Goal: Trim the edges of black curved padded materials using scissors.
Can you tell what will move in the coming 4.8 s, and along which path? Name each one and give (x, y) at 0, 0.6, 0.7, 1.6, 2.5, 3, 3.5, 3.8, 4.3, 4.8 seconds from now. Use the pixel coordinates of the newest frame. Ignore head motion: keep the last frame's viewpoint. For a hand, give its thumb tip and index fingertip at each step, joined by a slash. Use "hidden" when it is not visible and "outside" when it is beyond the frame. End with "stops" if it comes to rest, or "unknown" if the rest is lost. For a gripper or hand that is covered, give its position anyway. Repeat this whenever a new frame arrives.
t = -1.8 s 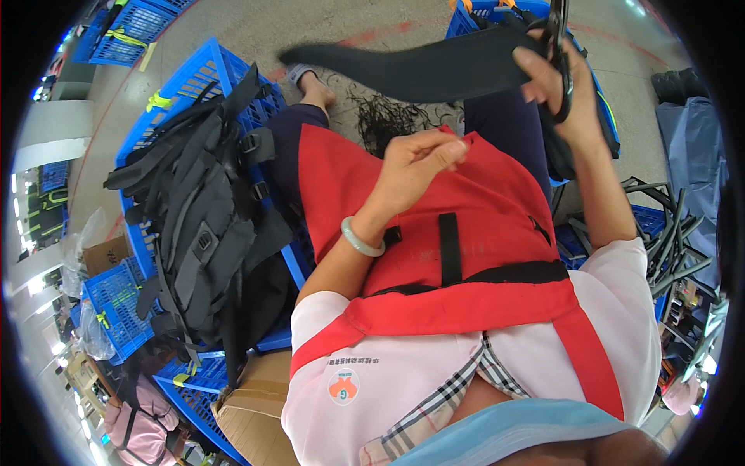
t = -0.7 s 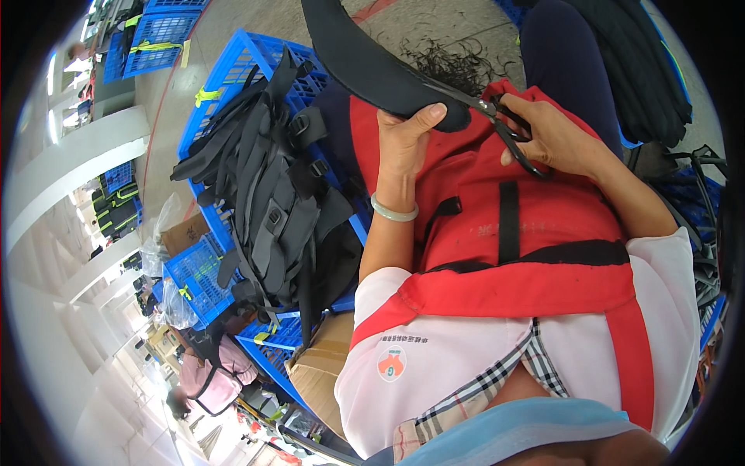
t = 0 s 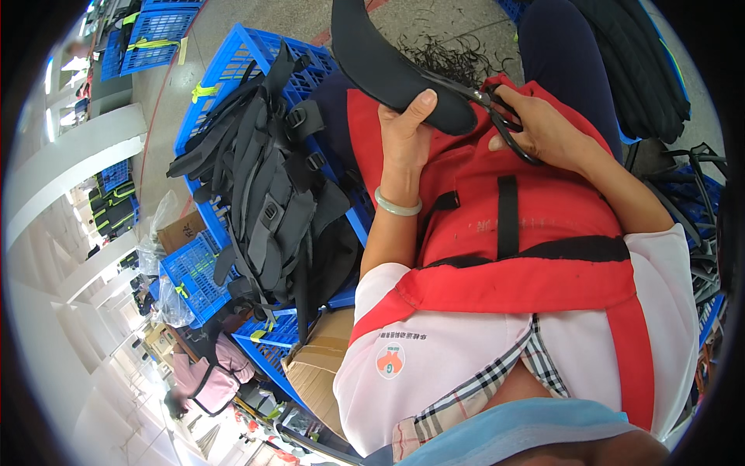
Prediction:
black curved padded strap: (378, 68) (369, 69) (370, 69) (367, 75) (366, 69) (354, 68) (360, 74) (362, 75) (362, 73) (374, 67)
left hand: (432, 92)/(420, 77) (434, 99)/(417, 83) (436, 100)/(419, 83) (425, 101)/(409, 83) (422, 96)/(406, 77) (419, 97)/(404, 83) (413, 97)/(399, 83) (415, 99)/(401, 81) (424, 99)/(410, 83) (436, 100)/(427, 86)
right hand: (487, 151)/(501, 111) (489, 167)/(493, 101) (487, 165)/(491, 99) (488, 165)/(488, 106) (486, 133)/(484, 98) (484, 139)/(480, 93) (482, 120)/(481, 98) (494, 139)/(482, 95) (479, 121)/(478, 98) (472, 124)/(471, 106)

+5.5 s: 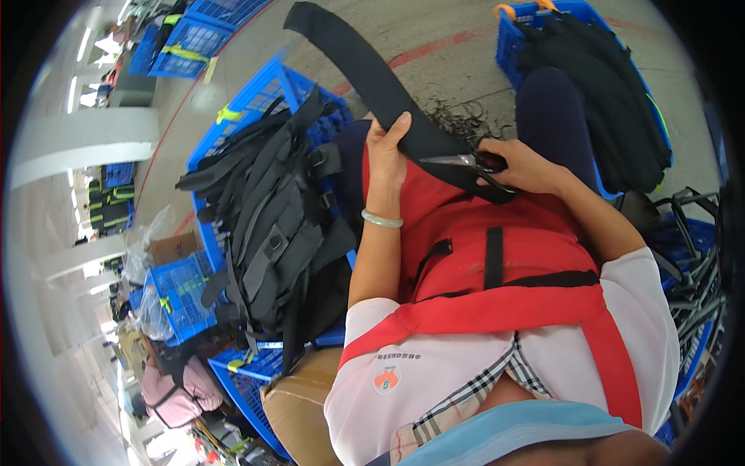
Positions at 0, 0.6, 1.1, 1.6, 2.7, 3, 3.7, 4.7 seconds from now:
black-handled metal scissors: (475, 162) (496, 104) (602, 87) (595, 110) (517, 82) (517, 90) (472, 144) (451, 125)
black curved padded strap: (390, 103) (447, 68) (611, 94) (611, 94) hidden hidden hidden hidden
black curved padded strap: hidden hidden hidden hidden (266, 160) (254, 157) (368, 132) (343, 155)
left hand: (409, 115)/(403, 107) (435, 82)/(430, 64) (485, 128)/(489, 119) (481, 133)/(484, 126) (283, 154)/(272, 144) (255, 151)/(246, 145) (432, 198)/(417, 175) (425, 172)/(410, 153)
right hand: (484, 179)/(484, 161) (479, 122)/(490, 118) (576, 79)/(575, 79) (589, 120)/(599, 113) (531, 90)/(526, 73) (525, 98)/(524, 84) (465, 174)/(466, 155) (434, 154)/(441, 145)

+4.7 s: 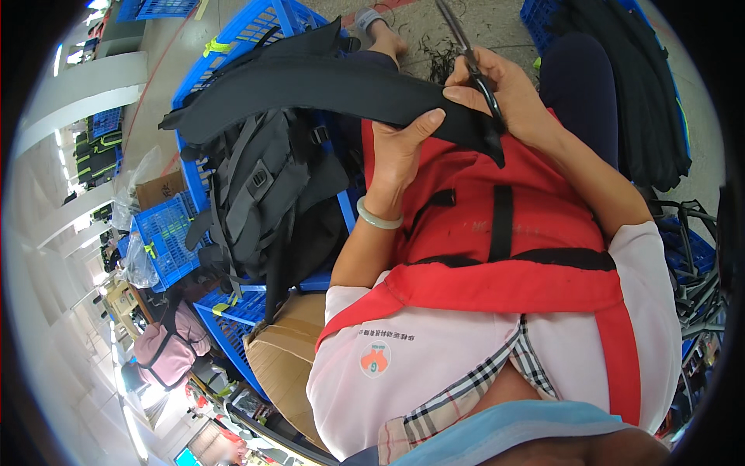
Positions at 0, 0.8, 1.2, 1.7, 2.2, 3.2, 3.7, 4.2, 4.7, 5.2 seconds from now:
black-handled metal scissors: (473, 65) (491, 119) (486, 125) (480, 127) (476, 125) (485, 134) (481, 133) (480, 127) (479, 128) (481, 120)
black curved padded strap: (338, 86) (331, 92) (337, 90) (340, 91) (344, 89) (341, 92) (343, 96) (357, 96) (361, 95) (374, 98)
left hand: (435, 113)/(419, 89) (411, 114)/(394, 98) (413, 121)/(396, 98) (416, 118)/(405, 105) (429, 126)/(417, 111) (423, 126)/(411, 105) (428, 128)/(414, 114) (422, 123)/(409, 108) (429, 125)/(417, 111) (413, 119)/(399, 101)
right hand: (449, 94)/(457, 85) (503, 167)/(502, 114) (505, 180)/(499, 119) (487, 180)/(488, 130) (487, 181)/(485, 116) (493, 187)/(493, 128) (484, 178)/(490, 136) (480, 165)/(487, 121) (483, 162)/(489, 129) (489, 148)/(485, 118)

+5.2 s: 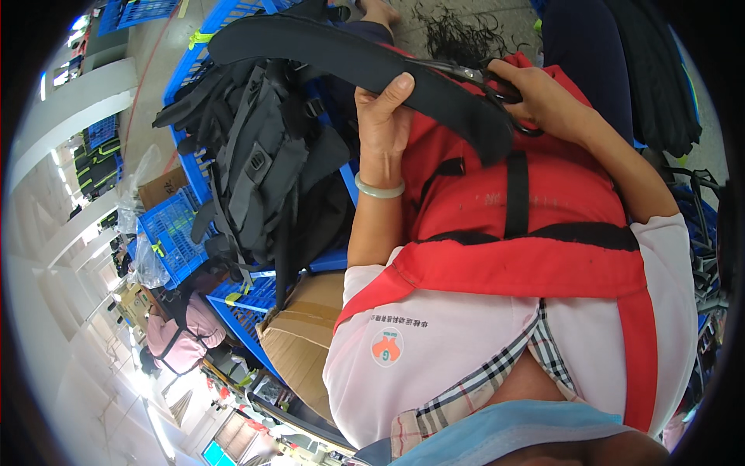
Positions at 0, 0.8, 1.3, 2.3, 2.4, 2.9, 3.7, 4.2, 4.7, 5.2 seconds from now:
black-handled metal scissors: (484, 79) (474, 76) (481, 80) (470, 74) (464, 71) (467, 70) (458, 63) (442, 55) (446, 52) (438, 51)
black curved padded strap: (367, 63) (356, 62) (353, 64) (366, 62) (357, 58) (366, 62) (362, 61) (346, 59) (349, 56) (339, 56)
left hand: (411, 81)/(394, 64) (402, 76)/(387, 62) (388, 78)/(375, 60) (381, 69)/(374, 52) (398, 72)/(389, 56) (405, 75)/(391, 59) (387, 67)/(375, 52) (372, 61)/(360, 46) (347, 55)/(335, 37) (361, 60)/(345, 44)
right hand: (496, 108)/(489, 77) (496, 120)/(483, 70) (508, 123)/(488, 74) (484, 106)/(475, 73) (484, 105)/(471, 67) (490, 99)/(475, 65) (471, 90)/(467, 60) (458, 81)/(457, 52) (461, 76)/(460, 53) (451, 76)/(448, 48)

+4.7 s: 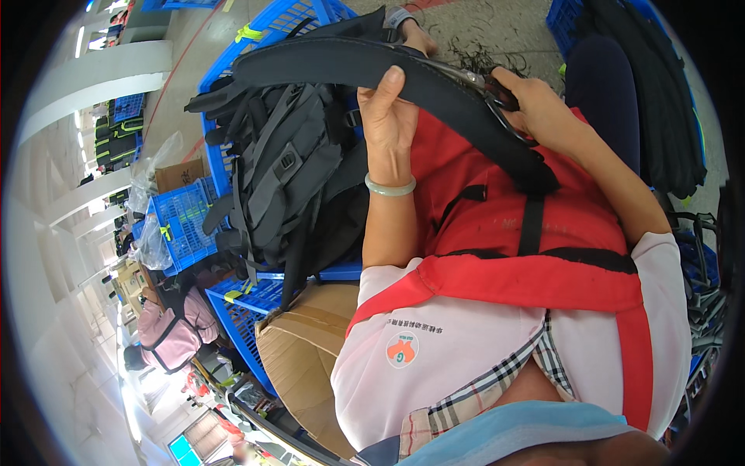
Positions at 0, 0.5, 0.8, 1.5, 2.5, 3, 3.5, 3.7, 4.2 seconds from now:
black-handled metal scissors: (482, 85) (476, 83) (480, 82) (487, 89) (483, 78) (482, 78) (487, 85) (486, 81) (488, 67)
black curved padded strap: (402, 73) (394, 72) (396, 71) (404, 70) (391, 61) (399, 62) (403, 63) (407, 61) (400, 48)
left hand: (401, 73)/(392, 54) (413, 79)/(401, 63) (415, 76)/(404, 58) (423, 79)/(409, 61) (427, 68)/(411, 51) (427, 69)/(410, 53) (425, 69)/(410, 52) (410, 59)/(397, 45) (424, 55)/(403, 36)
right hand: (492, 108)/(494, 87) (485, 107)/(485, 81) (507, 148)/(490, 89) (499, 150)/(499, 85) (483, 129)/(493, 79) (488, 142)/(491, 86) (484, 131)/(493, 99) (481, 121)/(497, 96) (483, 110)/(502, 86)

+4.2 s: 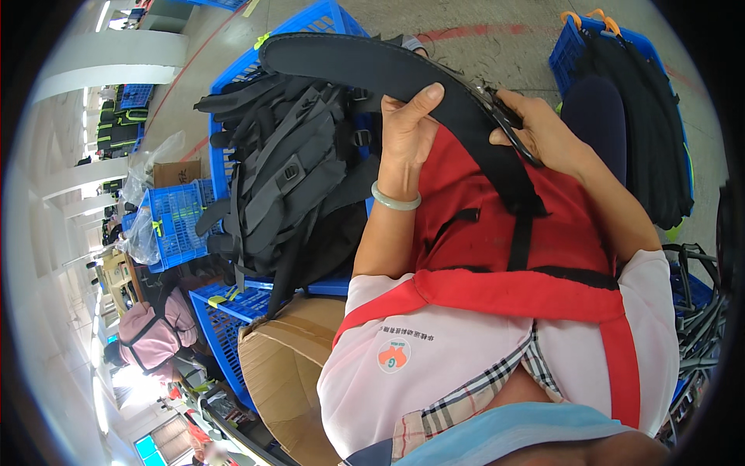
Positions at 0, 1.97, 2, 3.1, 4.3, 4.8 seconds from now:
black-handled metal scissors: (492, 103) (537, 69) (534, 67) (539, 116) (566, 125) (588, 138)
black curved padded strap: (417, 78) (500, 112) (501, 113) (495, 113) (519, 130) (529, 144)
left hand: (438, 87)/(422, 67) (506, 91)/(503, 78) (509, 91)/(507, 79) (485, 91)/(485, 82) (524, 102)/(525, 99) (543, 121)/(545, 116)
right hand: (484, 141)/(502, 121) (514, 83)/(521, 83) (513, 83)/(520, 84) (535, 157)/(552, 121) (562, 162)/(575, 137) (583, 174)/(592, 155)

